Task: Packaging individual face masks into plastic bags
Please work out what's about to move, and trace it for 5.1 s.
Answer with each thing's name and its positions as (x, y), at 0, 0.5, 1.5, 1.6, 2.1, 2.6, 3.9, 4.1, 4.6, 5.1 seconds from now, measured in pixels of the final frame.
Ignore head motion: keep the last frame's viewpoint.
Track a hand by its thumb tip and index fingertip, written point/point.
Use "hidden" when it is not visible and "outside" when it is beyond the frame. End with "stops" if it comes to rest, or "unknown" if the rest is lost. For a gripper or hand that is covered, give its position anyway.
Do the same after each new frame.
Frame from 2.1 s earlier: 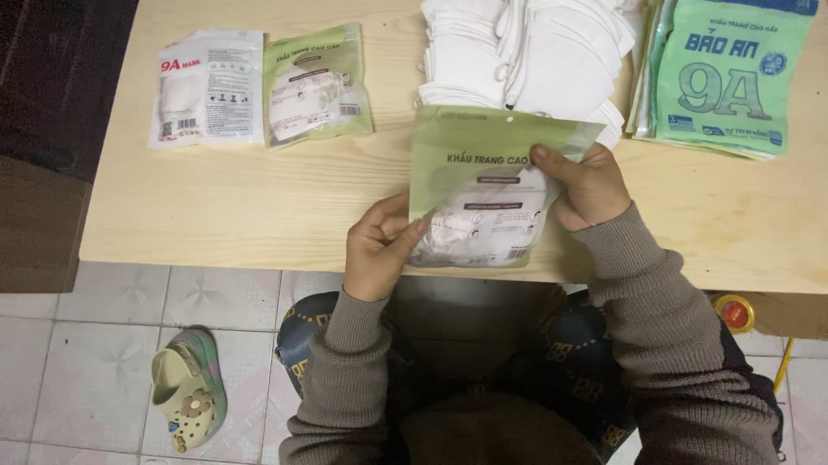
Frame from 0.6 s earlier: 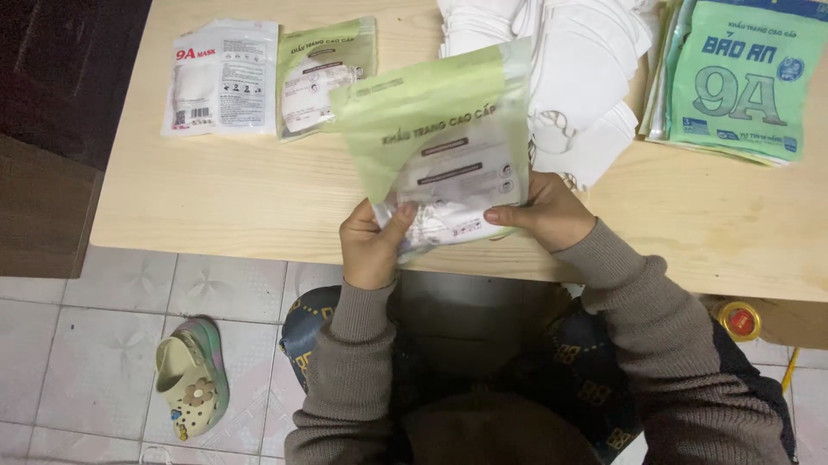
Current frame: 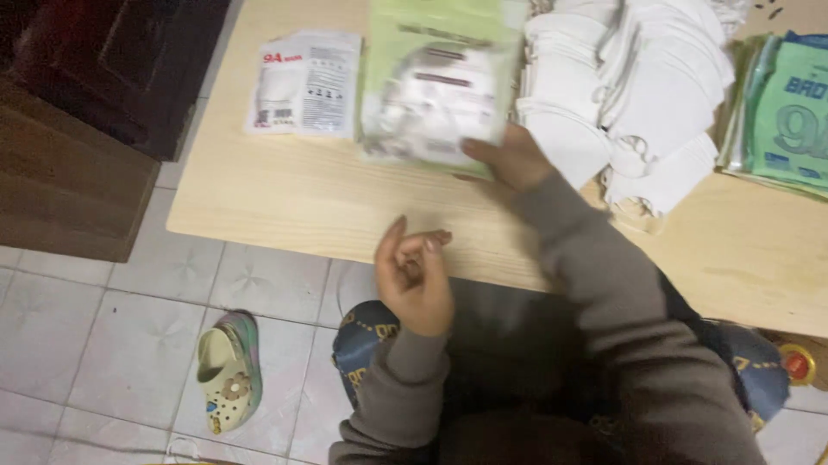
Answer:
light green plastic bag of masks: (437, 80) (364, 57) (232, 76) stops
small bunch of white face masks: hidden hidden hidden hidden (463, 151) (461, 193) (468, 186) (468, 188) (399, 148) (391, 149)
left hand: (431, 239)/(398, 218) (442, 238)/(422, 218) (397, 201)/(379, 182) (402, 196)/(387, 178) (404, 142)/(403, 131) (439, 175)/(445, 166) (417, 154)/(436, 151) (427, 153)/(445, 147) (373, 139)/(381, 120) (352, 139)/(360, 124)
right hand: (456, 145)/(463, 121) (383, 98)/(394, 84) (506, 164)/(513, 116) (499, 166)/(508, 113) (495, 169)/(497, 141) (477, 206)/(482, 179) (486, 171)/(495, 162) (482, 176)/(490, 169) (484, 148)/(488, 126) (488, 154)/(492, 141)

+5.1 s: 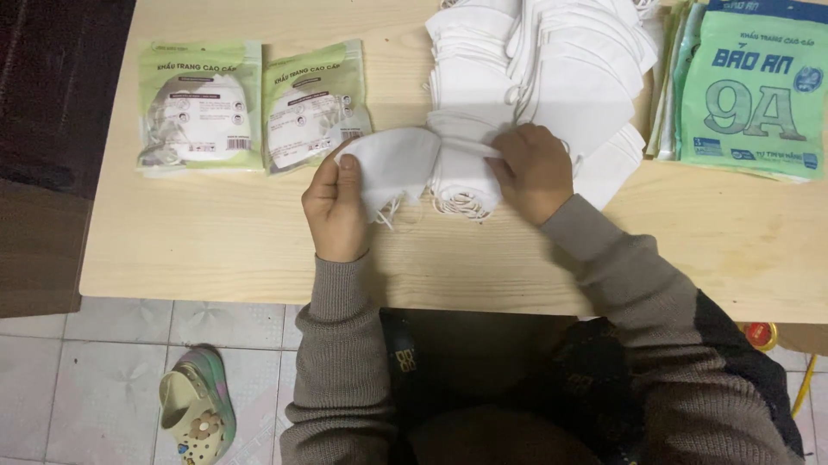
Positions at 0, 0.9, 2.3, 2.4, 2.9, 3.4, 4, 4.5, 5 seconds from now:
small bunch of white face masks: (388, 165) (476, 208) (481, 230) (481, 230) (384, 165) (385, 166) (366, 160) (439, 202) (472, 213)
white folded face mask: hidden hidden hidden hidden (463, 154) (464, 156) (467, 158) (491, 199) hidden
left hand: (346, 157)/(353, 140) (425, 170)/(443, 158) (466, 194)/(484, 187) (471, 200)/(484, 190) (326, 160)/(327, 138) (328, 161)/(328, 141) (319, 164)/(318, 142) (414, 172)/(424, 157) (430, 176)/(448, 164)
right hand: (492, 160)/(496, 145) (493, 185)/(498, 168) (483, 198)/(482, 197) (479, 198)/(481, 194) (486, 168)/(487, 122) (488, 165)/(494, 130) (496, 166)/(503, 136) (510, 189)/(492, 189) (490, 194)/(486, 200)

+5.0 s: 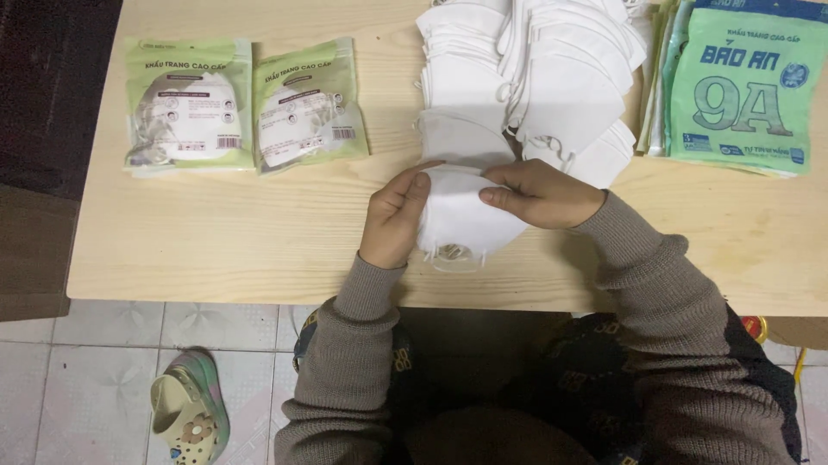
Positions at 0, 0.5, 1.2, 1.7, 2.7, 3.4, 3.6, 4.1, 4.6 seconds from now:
small bunch of white face masks: (466, 211) (417, 178) (374, 162) (380, 164) (405, 178) (459, 200) (461, 203) (460, 200) (371, 159)
white folded face mask: hidden hidden (457, 160) (464, 156) (490, 182) hidden hidden hidden hidden
left hand: (423, 173)/(441, 161) (376, 167)/(374, 143) (331, 159)/(322, 137) (343, 158)/(336, 136) (375, 166)/(373, 144) (408, 168)/(425, 151) (410, 169)/(429, 155) (435, 183)/(433, 160) (324, 166)/(297, 128)
right hand: (483, 191)/(479, 197) (480, 164)/(482, 160) (490, 152)/(495, 148) (497, 131)/(504, 116) (507, 157)/(514, 129) (478, 181)/(486, 166) (477, 180)/(489, 172) (471, 172)/(482, 163) (482, 167)/(489, 126)

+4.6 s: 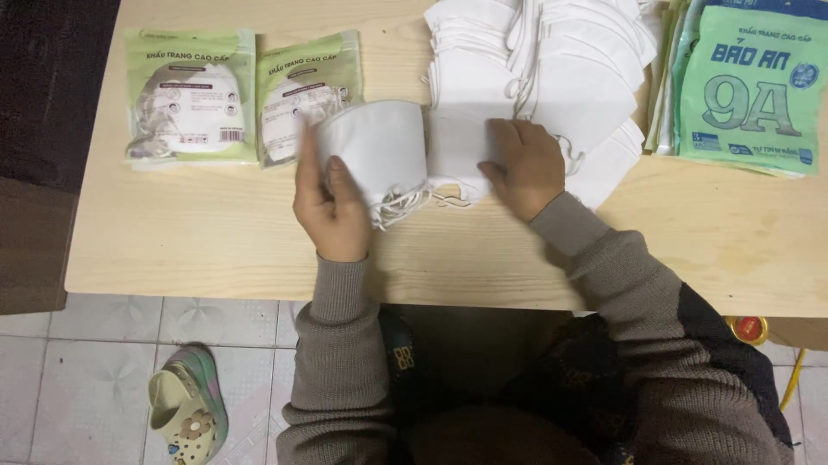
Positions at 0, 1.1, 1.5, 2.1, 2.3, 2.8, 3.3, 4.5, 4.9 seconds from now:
small bunch of white face masks: (379, 154) (477, 182) (468, 176) (494, 163) (492, 160) (491, 156) (477, 160) (494, 187) (495, 198)
white folded face mask: hidden (561, 101) (528, 153) hidden hidden hidden hidden hidden hidden
white folded face mask: hidden hidden hidden (558, 98) (559, 99) (579, 102) (534, 161) hidden hidden
left hand: (330, 160)/(305, 121) (452, 172)/(467, 160) (457, 154)/(467, 143) (462, 138)/(470, 132) (463, 134)/(471, 129) (461, 125)/(468, 127) (452, 130)/(462, 118) (457, 155)/(476, 154) (464, 163)/(482, 166)
right hand: (488, 164)/(496, 123) (610, 81)/(619, 84) (561, 127)/(571, 123) (571, 109)/(600, 70) (567, 110)/(600, 70) (612, 77)/(618, 68) (560, 123)/(570, 106) (524, 152)/(523, 147) (515, 164)/(509, 160)

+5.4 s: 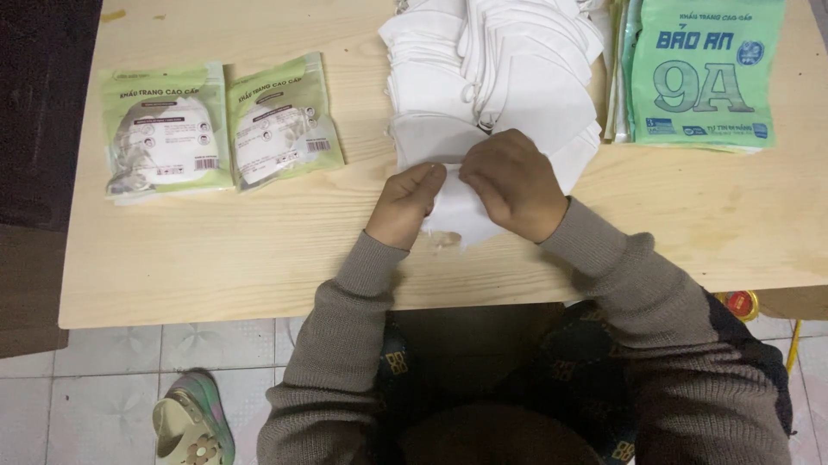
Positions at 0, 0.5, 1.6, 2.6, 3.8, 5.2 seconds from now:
small bunch of white face masks: (459, 205) (467, 204) (471, 210) (444, 175) (457, 178) (460, 183)
white folded face mask: hidden hidden hidden (533, 116) (525, 82) hidden
left hand: (432, 170)/(445, 186) (446, 171)/(461, 172) (448, 181)/(460, 175) (411, 158)/(425, 161) (421, 158)/(434, 156) (424, 160)/(432, 153)
right hand: (464, 174)/(462, 176) (468, 175)/(464, 166) (462, 171)/(459, 161) (558, 72)/(565, 72) (531, 91)/(560, 52) (467, 153)/(469, 142)

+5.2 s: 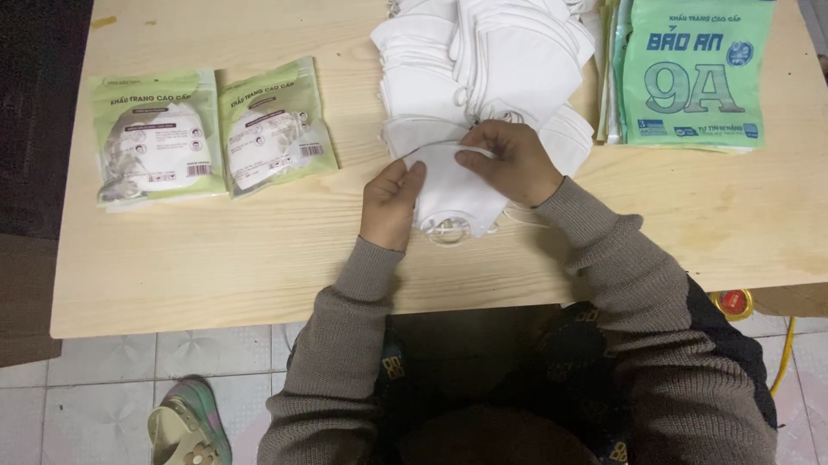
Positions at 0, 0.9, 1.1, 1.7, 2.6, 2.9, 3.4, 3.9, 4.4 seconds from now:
white folded face mask: hidden hidden hidden (521, 68) (519, 74) (516, 87) hidden hidden hidden
left hand: (419, 164)/(427, 157) (412, 160)/(418, 166) (410, 159)/(419, 160) (410, 154)/(419, 143) (413, 158)/(418, 139) (411, 156)/(414, 137) (406, 152)/(414, 142) (412, 150)/(420, 139) (415, 157)/(421, 136)
right hand: (461, 157)/(463, 146) (557, 65)/(557, 65) (556, 63)/(559, 67) (471, 150)/(470, 143) (536, 90)/(564, 41) (558, 64)/(566, 60) (480, 143)/(479, 134) (475, 145)/(475, 137) (532, 93)/(552, 45)

